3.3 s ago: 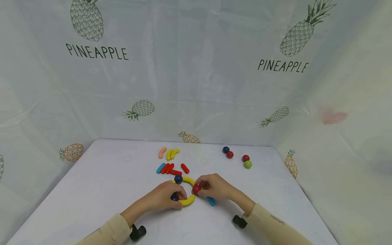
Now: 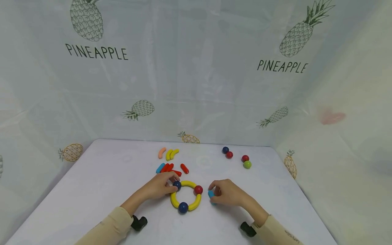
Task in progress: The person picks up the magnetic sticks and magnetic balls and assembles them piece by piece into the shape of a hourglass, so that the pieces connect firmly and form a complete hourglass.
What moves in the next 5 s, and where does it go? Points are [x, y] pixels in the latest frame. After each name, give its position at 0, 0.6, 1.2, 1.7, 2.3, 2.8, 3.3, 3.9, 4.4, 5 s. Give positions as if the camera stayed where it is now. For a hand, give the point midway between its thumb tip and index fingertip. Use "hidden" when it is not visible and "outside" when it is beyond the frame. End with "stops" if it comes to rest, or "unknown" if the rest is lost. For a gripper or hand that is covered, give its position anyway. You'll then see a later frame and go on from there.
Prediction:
light blue magnetic stick: [212, 196] [210, 181] [205, 180] stops
red magnetic stick: [184, 169] [184, 169] [184, 169] [184, 169] [184, 169] [184, 169] [185, 169] [182, 164] [182, 167] [183, 177]
left hand: [179, 189] [182, 190] [184, 190] [184, 189] [183, 184] [185, 169] [186, 172] [183, 167] [183, 170] [184, 181]
right hand: [210, 199] [210, 185] [205, 183] stops

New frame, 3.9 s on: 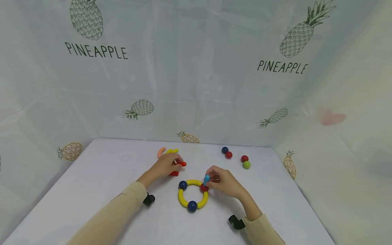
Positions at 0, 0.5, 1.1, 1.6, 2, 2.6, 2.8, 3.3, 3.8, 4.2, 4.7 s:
red magnetic stick: [181, 164] [181, 168] [183, 178] stops
red magnetic stick: [174, 174] [174, 174] [174, 174] [174, 174] [174, 174] [174, 174] [174, 174] [170, 177] [174, 178] [179, 186] [188, 193]
left hand: [182, 167] [182, 170] [183, 181] [184, 182] [183, 181] [176, 175] [176, 176] [172, 181] [175, 182] [180, 189] [190, 195]

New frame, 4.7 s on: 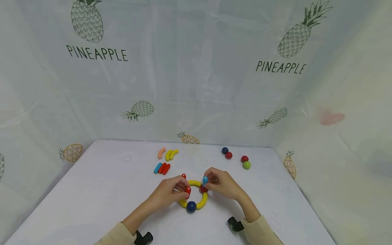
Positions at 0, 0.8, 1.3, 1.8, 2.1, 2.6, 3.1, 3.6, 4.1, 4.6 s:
red magnetic stick: [187, 192] [192, 197] [188, 193] [184, 188] [183, 185] stops
left hand: [189, 195] [194, 200] [189, 197] [186, 192] [185, 188] stops
right hand: [205, 185] [205, 185] [206, 185] [206, 188] [206, 190] [208, 191] [223, 166] [228, 159] [230, 160] [223, 162]

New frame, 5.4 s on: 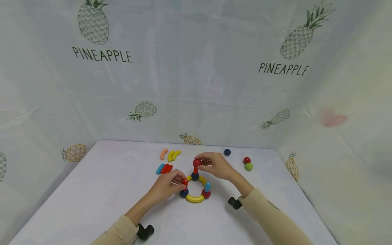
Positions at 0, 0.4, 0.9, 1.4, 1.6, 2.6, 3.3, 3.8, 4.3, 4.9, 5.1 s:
red magnetic stick: [185, 184] [186, 184] [187, 183] [188, 184] [188, 184] [190, 184] [190, 186] [191, 187] [193, 188] stops
red magnetic ball: [197, 163] [197, 165] [197, 169] [196, 173] [196, 174] [196, 175] [196, 177] [197, 178] [198, 178] stops
left hand: [186, 186] [187, 185] [189, 183] [190, 180] [190, 179] [192, 180] [193, 182] [194, 183] [195, 183] [184, 174] [171, 166]
right hand: [197, 166] [197, 168] [197, 172] [196, 177] [196, 178] [209, 188] [203, 188] [201, 189] [201, 185] stops

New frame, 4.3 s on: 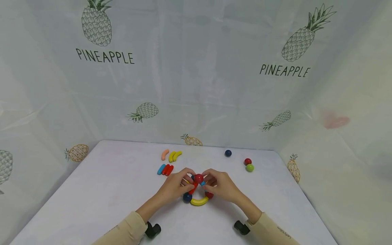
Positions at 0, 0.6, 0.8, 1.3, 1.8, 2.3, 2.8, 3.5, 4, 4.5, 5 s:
light blue magnetic stick: [161, 169] [161, 169] [161, 169] [161, 169] [159, 170] [160, 167] [173, 164] [195, 167] stops
left hand: [195, 184] [185, 175] [173, 167] [161, 166] [159, 170] [160, 167] [174, 166] [194, 167] stops
right hand: [202, 185] [200, 183] [201, 184] [202, 183] [203, 182] [203, 181] [202, 180] [202, 180] stops

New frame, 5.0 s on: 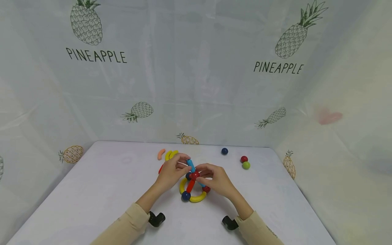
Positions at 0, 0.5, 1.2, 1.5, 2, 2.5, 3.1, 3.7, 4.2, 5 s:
green magnetic ball: [246, 165] [246, 165] [246, 165] [246, 165] [246, 165] [246, 165] [240, 168] [213, 158] [202, 158] [199, 157]
right hand: [196, 176] [196, 177] [196, 178] [196, 178] [217, 169] [248, 166] [243, 170] [215, 162] [204, 160] [201, 161]

